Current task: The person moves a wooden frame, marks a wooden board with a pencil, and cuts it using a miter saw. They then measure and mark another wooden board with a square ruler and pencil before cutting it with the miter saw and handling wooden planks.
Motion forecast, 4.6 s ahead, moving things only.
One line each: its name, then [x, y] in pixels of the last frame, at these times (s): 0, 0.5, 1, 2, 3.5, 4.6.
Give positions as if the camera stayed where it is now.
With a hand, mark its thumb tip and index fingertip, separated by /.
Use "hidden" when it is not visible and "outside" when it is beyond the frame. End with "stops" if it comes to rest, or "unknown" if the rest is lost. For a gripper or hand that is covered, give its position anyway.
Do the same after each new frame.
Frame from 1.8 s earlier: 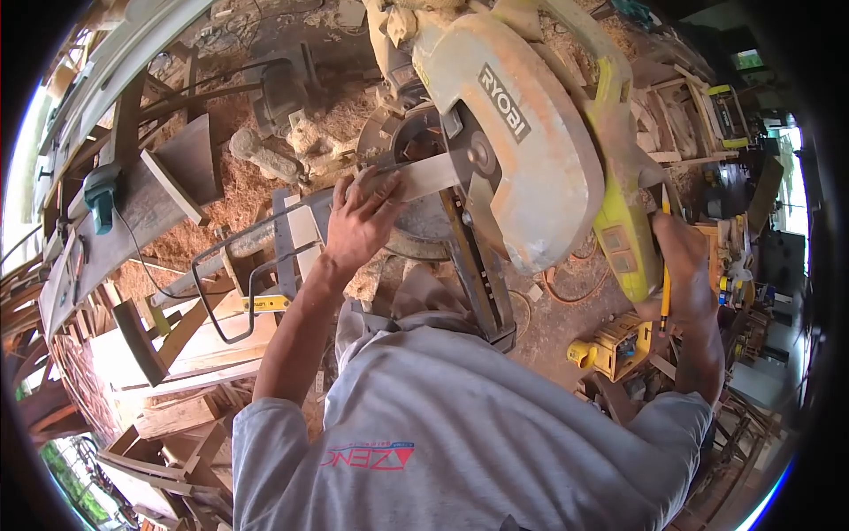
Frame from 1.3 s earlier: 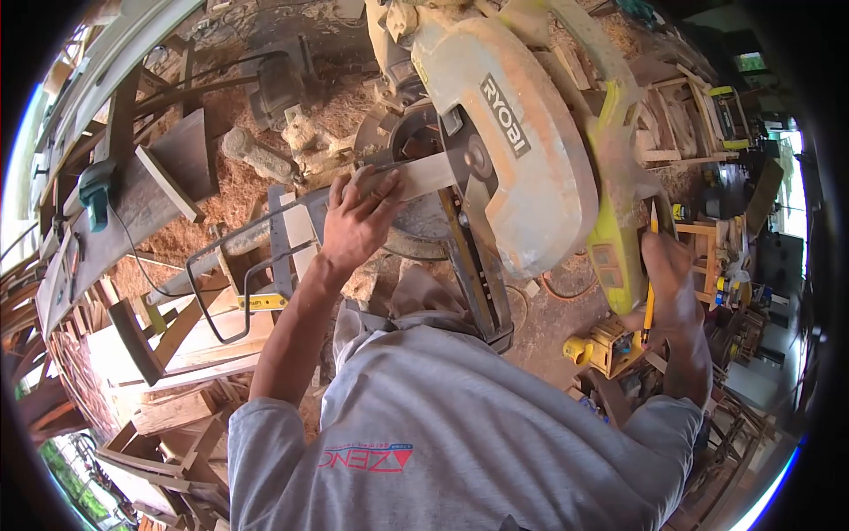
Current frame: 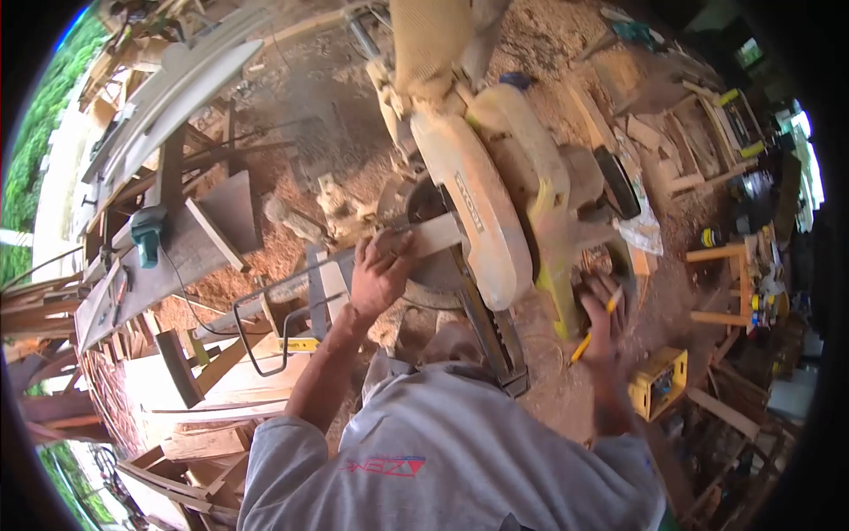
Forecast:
Ryobi miter saw head: [497, 206] [510, 179] [524, 109] [518, 118] stops
short pale wooden block: [422, 239] [419, 242] [424, 240] [409, 247] [385, 400] [346, 430]
yellow pencil: [596, 327] [683, 342] [743, 192] hidden [409, 412] [384, 454]
left hand: [409, 260]/[414, 246] [408, 262]/[413, 246] [410, 260]/[412, 244] [400, 273]/[368, 246] [384, 439]/[396, 412] [311, 399]/[315, 383]
right hand: [550, 330]/[586, 296] [675, 368]/[668, 306] [691, 142]/[728, 118] [479, 239]/[504, 220] [387, 406]/[399, 392] [353, 456]/[364, 442]

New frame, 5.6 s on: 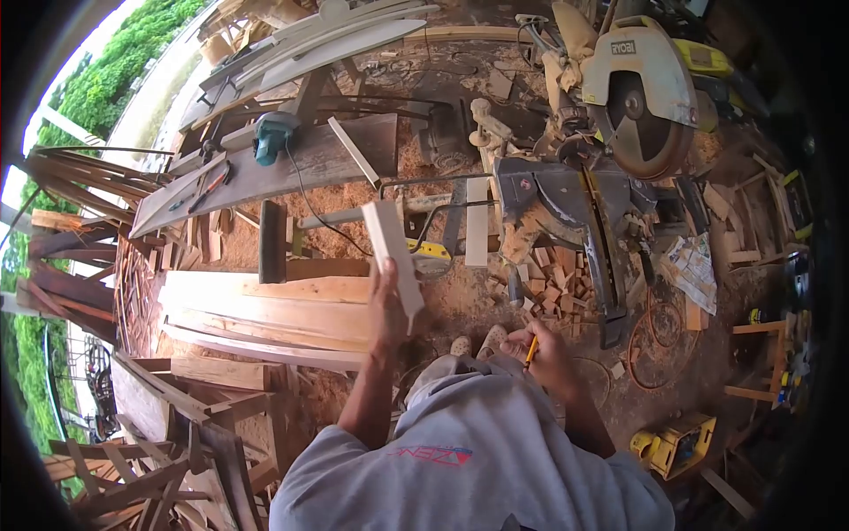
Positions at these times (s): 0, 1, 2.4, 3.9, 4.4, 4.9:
short pale wooden block: [393, 259] [328, 157] hidden hidden hidden hidden
yellow pencil: [532, 350] [525, 294] hidden hidden hidden hidden
left hand: [389, 258]/[399, 250] [340, 170]/[324, 162] [552, 344]/[543, 342] [671, 242]/[667, 245] [640, 105]/[638, 109] [649, 119]/[647, 123]
right hand: [505, 346]/[527, 344] [500, 287]/[523, 292] [657, 416]/[650, 417] [732, 202]/[730, 208] [713, 139]/[718, 149] [652, 35]/[657, 45]

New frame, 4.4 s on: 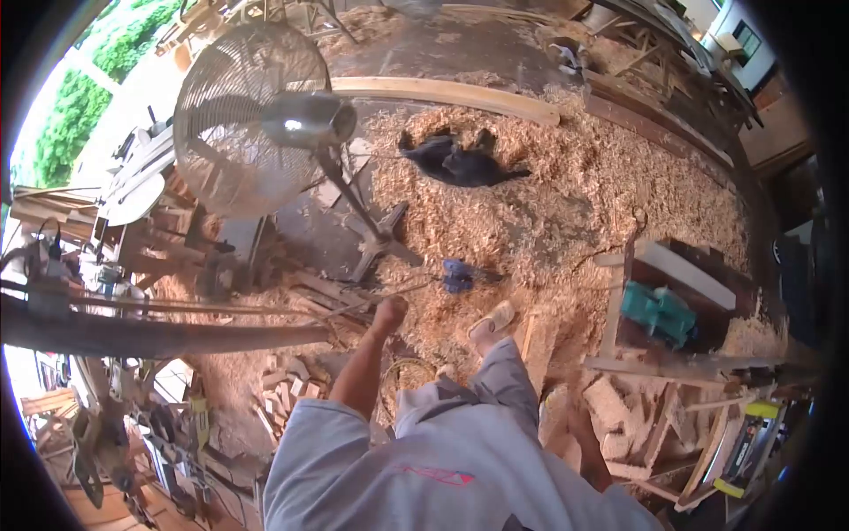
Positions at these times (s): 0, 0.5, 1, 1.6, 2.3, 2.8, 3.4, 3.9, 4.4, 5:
yellow pencil: hidden hidden hidden hidden hidden hidden hidden hidden [145, 146] [156, 98]
yellow and black tape measure: hidden hidden hidden hidden hidden [129, 157] [129, 157] [130, 167] [137, 161] [143, 105]
long pale wooden plank: hidden hidden [148, 173] [148, 173] [148, 173] [139, 178] [128, 141] [130, 164] [136, 176] [139, 174]
left hand: [405, 303]/[404, 306] [432, 320]/[428, 323] [402, 208]/[402, 213] [414, 190]/[417, 194] [292, 126]/[298, 132] [188, 168]/[177, 184] [158, 121]/[165, 125] [179, 116]/[174, 124] [181, 137]/[174, 146] [178, 133]/[174, 143]
right hand: [567, 394]/[563, 416] [515, 136]/[525, 163] [463, 107]/[473, 117] [284, 88]/[292, 89] [295, 56]/[306, 57] [299, 50]/[306, 50] [190, 90]/[192, 89] [132, 167]/[127, 166] [138, 161]/[137, 163] [144, 106]/[143, 109]

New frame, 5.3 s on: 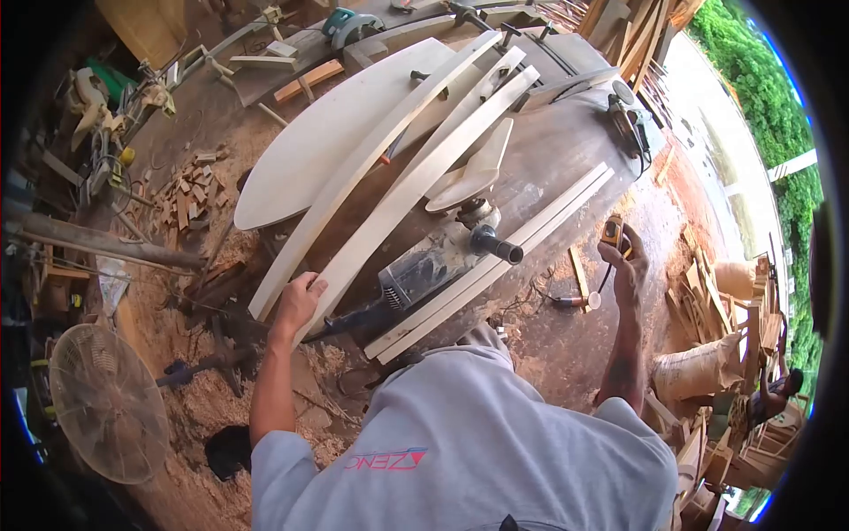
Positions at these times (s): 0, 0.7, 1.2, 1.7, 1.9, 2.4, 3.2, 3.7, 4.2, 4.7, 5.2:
yellow pencil: [604, 279] [610, 322] [592, 287] [484, 346] [495, 339] [527, 333] [494, 341] [486, 358] [484, 370] [488, 372] [476, 357]
yellow and black tape measure: [614, 236] [624, 279] [605, 246] [471, 352] [478, 335] [514, 337] [478, 341] [472, 357] [469, 367] [473, 369] [460, 354]
long pale wooden plank with notch: [438, 137] [438, 137] [438, 137] [438, 137] [438, 137] [419, 169] [469, 185] [517, 181] [519, 160] [422, 172] [397, 190]
left hand: [323, 277]/[317, 274] [336, 288]/[327, 282] [311, 276]/[299, 260] [465, 320]/[458, 313] [429, 280]/[427, 283] [321, 296]/[312, 310] [397, 330]/[391, 315] [492, 237]/[499, 239] [476, 167]/[513, 162] [346, 291]/[344, 272] [328, 283]/[331, 269]
right hand: [606, 244]/[620, 224] [613, 289]/[633, 265] [595, 262]/[611, 228] [463, 374]/[452, 313] [469, 349]/[460, 320] [506, 337]/[493, 324] [471, 347]/[463, 329] [463, 370]/[459, 347] [460, 380]/[458, 357] [463, 378]/[463, 358] [449, 364]/[448, 342]

